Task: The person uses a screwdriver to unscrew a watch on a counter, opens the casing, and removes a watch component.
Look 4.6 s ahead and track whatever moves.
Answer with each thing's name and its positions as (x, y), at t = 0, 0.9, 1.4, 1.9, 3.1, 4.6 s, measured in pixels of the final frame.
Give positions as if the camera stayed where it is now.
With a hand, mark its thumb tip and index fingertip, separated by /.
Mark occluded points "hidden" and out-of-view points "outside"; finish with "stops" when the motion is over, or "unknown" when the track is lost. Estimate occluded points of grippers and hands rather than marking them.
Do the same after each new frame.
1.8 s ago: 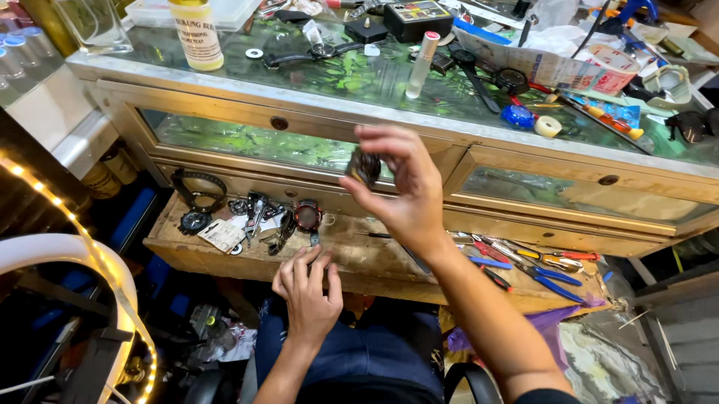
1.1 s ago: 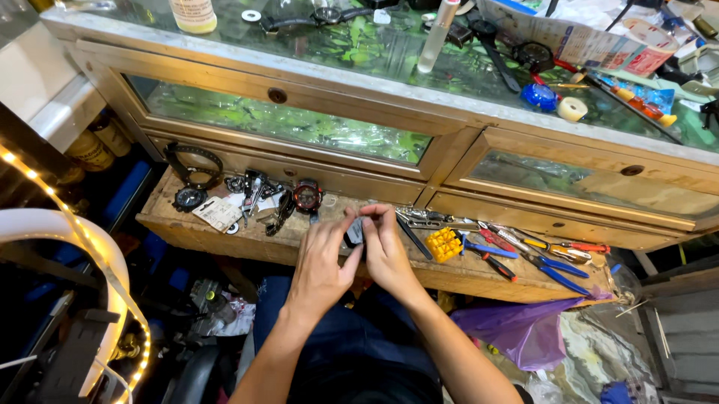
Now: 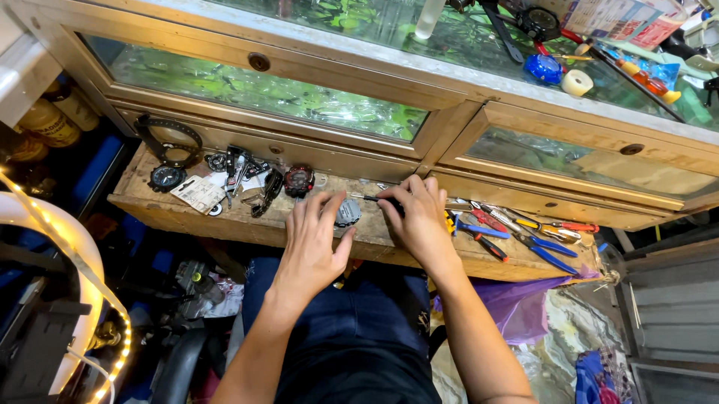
small black screwdriver: (382, 200) (370, 186) (368, 190) (365, 190) (357, 188) (361, 184)
right hand: (381, 204)/(380, 199) (380, 182)/(375, 171) (376, 183)/(370, 172) (372, 184)/(366, 171) (360, 182)/(354, 169) (361, 184)/(368, 176)

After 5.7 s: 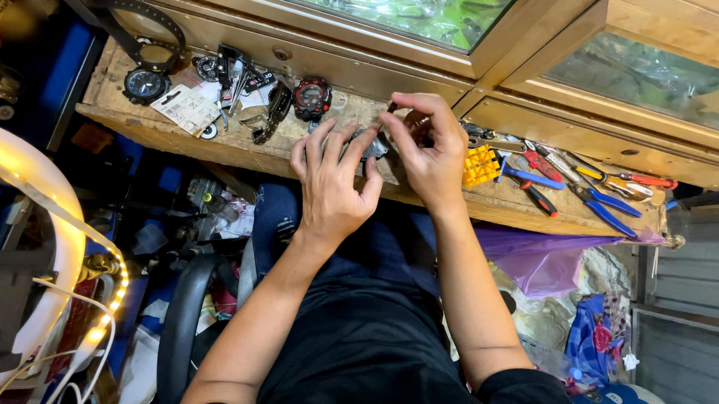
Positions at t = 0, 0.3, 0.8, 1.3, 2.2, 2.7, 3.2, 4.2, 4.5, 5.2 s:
small black screwdriver: (389, 111) (389, 110) (390, 112) (391, 115) (394, 112) (387, 139) (388, 139) (391, 132) (398, 133) (398, 132)
left hand: (372, 159)/(376, 131) (372, 159)/(375, 131) (373, 160)/(375, 132) (371, 160)/(358, 128) stops
right hand: (384, 114)/(396, 97) (391, 111)/(391, 91) (384, 115)/(388, 96) (392, 115)/(389, 91) (395, 117)/(392, 90) (399, 139)/(396, 123) (396, 139)/(393, 117) (395, 130)/(395, 112) stops

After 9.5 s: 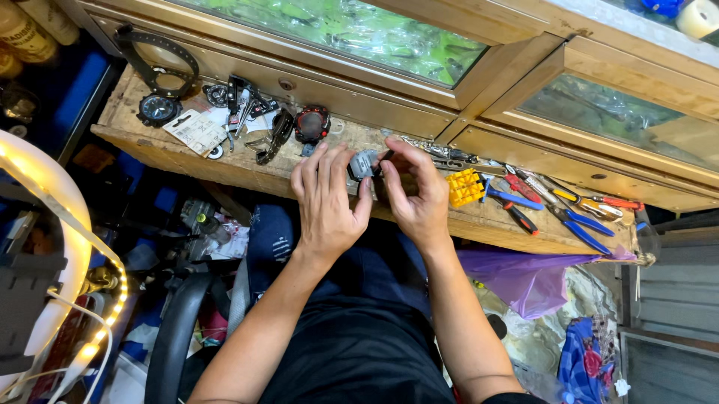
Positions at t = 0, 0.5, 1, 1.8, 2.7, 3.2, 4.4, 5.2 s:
small black screwdriver: (385, 157) (378, 156) (364, 157) (365, 159) hidden hidden hidden (367, 160)
right hand: (386, 163)/(389, 140) (379, 164)/(380, 139) (361, 168)/(359, 145) stops

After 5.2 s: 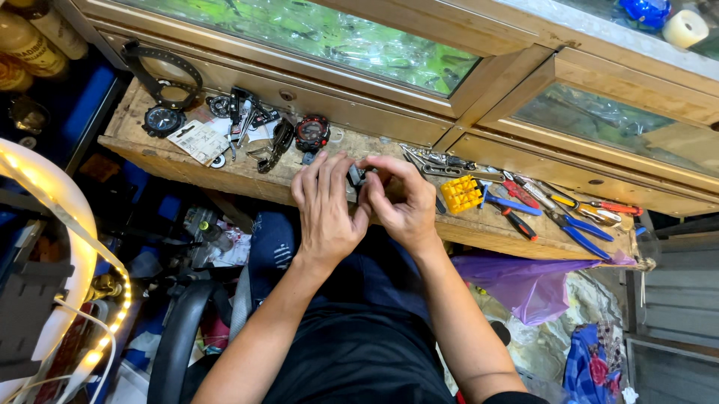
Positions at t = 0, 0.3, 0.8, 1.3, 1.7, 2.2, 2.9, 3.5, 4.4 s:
small black screwdriver: (366, 169) hidden hidden hidden (367, 171) (366, 167) (374, 156) stops
right hand: (361, 174)/(360, 157) (360, 174)/(364, 162) (360, 176)/(368, 162) (360, 175)/(363, 159) (366, 175)/(367, 159) (367, 172)/(366, 156) (375, 161)/(378, 141) stops

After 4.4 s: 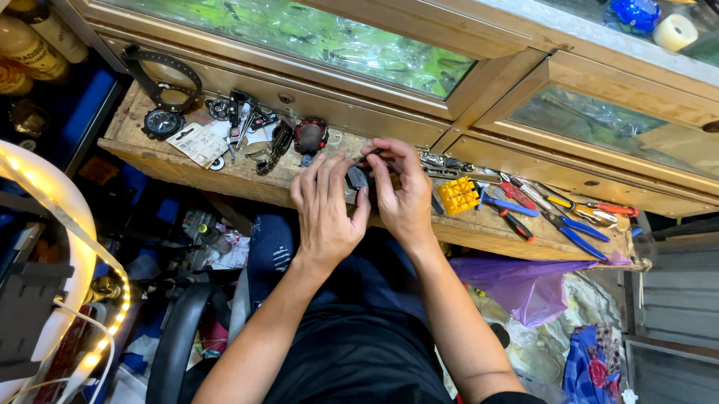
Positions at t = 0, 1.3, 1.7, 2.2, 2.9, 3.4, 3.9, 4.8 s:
small black screwdriver: (370, 156) (358, 164) hidden hidden hidden (352, 157) (357, 153) (365, 151)
right hand: (374, 158)/(377, 141) (368, 163)/(368, 150) (354, 162)/(356, 148) (358, 159)/(352, 138) (355, 156)/(352, 137) (359, 157)/(356, 136) (363, 153)/(359, 134) (369, 149)/(369, 132)

